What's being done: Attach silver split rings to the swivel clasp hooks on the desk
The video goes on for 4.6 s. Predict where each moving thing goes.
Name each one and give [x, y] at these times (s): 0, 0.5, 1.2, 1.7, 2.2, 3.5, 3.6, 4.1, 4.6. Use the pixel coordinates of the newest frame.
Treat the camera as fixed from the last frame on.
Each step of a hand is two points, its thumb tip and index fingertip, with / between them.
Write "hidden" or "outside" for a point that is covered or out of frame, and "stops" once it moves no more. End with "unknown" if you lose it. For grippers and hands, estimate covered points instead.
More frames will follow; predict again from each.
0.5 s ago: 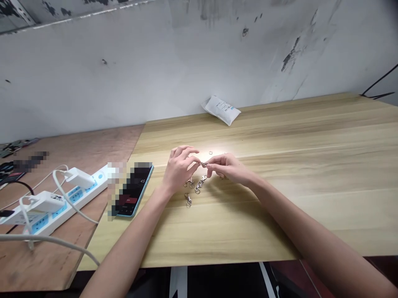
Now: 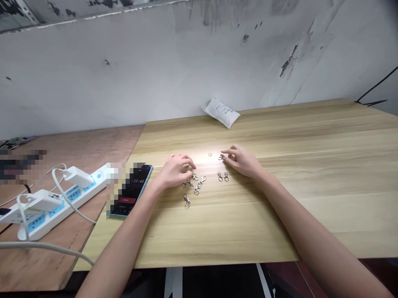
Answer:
silver swivel clasp hook: [221, 157] [223, 161] [222, 170] [211, 162] [204, 162] [203, 164] [204, 163] [201, 166] [199, 163]
silver split ring: [210, 155] [212, 155] [197, 169] [199, 165] [198, 164] [200, 166] [200, 166] [200, 166] [197, 163]
left hand: [190, 171]/[194, 172] [212, 155]/[211, 156] [200, 169]/[198, 168] [200, 167]/[199, 164] [200, 166]/[201, 165] [202, 169]/[200, 168] [202, 169]/[201, 169] [201, 168]/[200, 168] [198, 164]/[196, 162]
right hand: [224, 158]/[221, 154] [226, 164]/[225, 164] [223, 172]/[223, 173] [213, 164]/[214, 165] [206, 163]/[209, 164] [204, 164]/[205, 165] [205, 161]/[207, 164] [201, 169]/[198, 175] [201, 167]/[194, 166]

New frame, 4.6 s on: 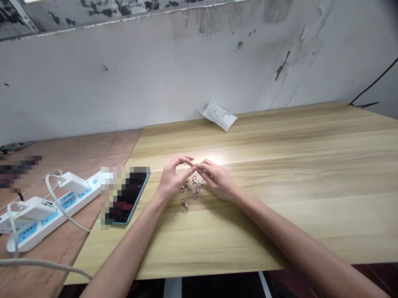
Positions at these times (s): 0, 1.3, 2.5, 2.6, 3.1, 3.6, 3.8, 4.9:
silver swivel clasp hook: [197, 166] [198, 172] [198, 174] [194, 177] [193, 180] hidden hidden hidden
silver swivel clasp hook: hidden hidden hidden hidden [218, 181] [202, 169] [201, 166] [198, 172]
silver split ring: hidden hidden hidden [177, 163] [178, 163] [189, 166] [192, 167] [195, 173]
left hand: [196, 168]/[194, 166] [192, 170]/[194, 171] [182, 162]/[181, 161] [176, 161]/[176, 157] [179, 163]/[180, 166] [190, 166]/[189, 164] [194, 169]/[192, 169] [198, 175]/[193, 176]
right hand: [199, 171]/[192, 170] [199, 174]/[198, 184] [202, 172]/[200, 179] [199, 175]/[197, 180] [220, 175]/[225, 181] [205, 171]/[205, 174] [204, 167]/[204, 170] [199, 171]/[200, 172]

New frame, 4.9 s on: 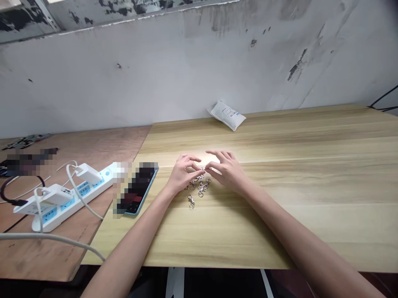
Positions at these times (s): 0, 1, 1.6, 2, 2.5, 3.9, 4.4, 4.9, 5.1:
silver swivel clasp hook: hidden hidden hidden hidden [230, 179] [212, 165] [209, 165] stops
silver split ring: hidden hidden hidden hidden [193, 161] [200, 162] [205, 165] stops
left hand: [205, 172]/[200, 173] [205, 171]/[204, 171] [204, 167]/[201, 167] [201, 172]/[200, 167] [194, 161]/[194, 163] [202, 164]/[199, 163] [207, 168]/[205, 167] stops
right hand: [207, 168]/[207, 170] [205, 170]/[205, 170] [206, 170]/[202, 170] [207, 171]/[207, 177] [228, 176]/[232, 177] [214, 166]/[211, 169] [211, 163]/[212, 166] stops

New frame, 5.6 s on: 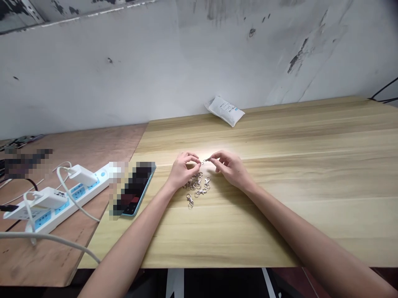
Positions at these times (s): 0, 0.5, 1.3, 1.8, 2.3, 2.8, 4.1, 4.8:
right hand: [211, 160]/[210, 162] [210, 163]/[209, 164] [210, 163]/[209, 165] [211, 163]/[209, 166] [211, 164]/[209, 166] [211, 164]/[206, 169] [211, 162]/[209, 167] [209, 165]/[208, 171]

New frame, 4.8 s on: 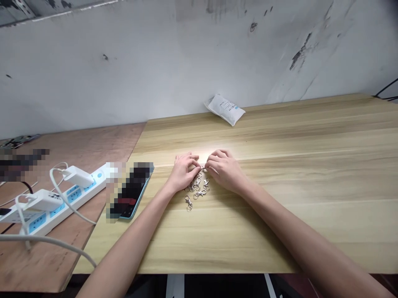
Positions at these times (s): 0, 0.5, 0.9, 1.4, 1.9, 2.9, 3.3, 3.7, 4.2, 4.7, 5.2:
silver split ring: [201, 167] [201, 160] [201, 161] [203, 160] [200, 158] [204, 164] stops
left hand: [200, 168]/[200, 170] [202, 164]/[203, 159] [202, 164]/[205, 163] [201, 162]/[200, 160] [199, 159]/[198, 159] [202, 166]/[202, 167] [203, 166]/[204, 167] [203, 166]/[203, 168] [200, 164]/[200, 168] [206, 166]/[205, 167] [203, 166]/[205, 168]
right hand: [208, 166]/[207, 172] [208, 160]/[208, 162] [207, 161]/[206, 164] [209, 158]/[208, 161] [205, 164]/[202, 166] [208, 160]/[207, 172] [208, 160]/[208, 172] [207, 162]/[208, 173] [207, 167]/[208, 177] [206, 162]/[209, 173] [207, 162]/[207, 171]

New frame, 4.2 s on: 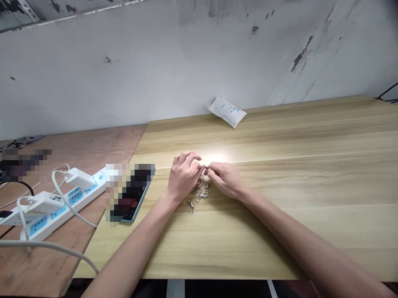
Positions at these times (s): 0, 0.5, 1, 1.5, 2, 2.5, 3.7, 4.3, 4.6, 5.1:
left hand: [202, 166]/[202, 170] [208, 169]/[207, 169] [205, 168]/[207, 170] [205, 169]/[208, 171] [205, 169]/[206, 172] [200, 168]/[201, 171] [203, 174]/[205, 176] [186, 168]/[187, 171] [189, 176]/[190, 179] [203, 173]/[204, 175]
right hand: [209, 170]/[210, 179] [208, 164]/[210, 176] [209, 165]/[209, 174] [209, 166]/[209, 176] [208, 167]/[211, 178] [207, 167]/[208, 176] [207, 171]/[201, 172] [215, 167]/[214, 169] [215, 168]/[213, 169] [204, 176]/[201, 176]

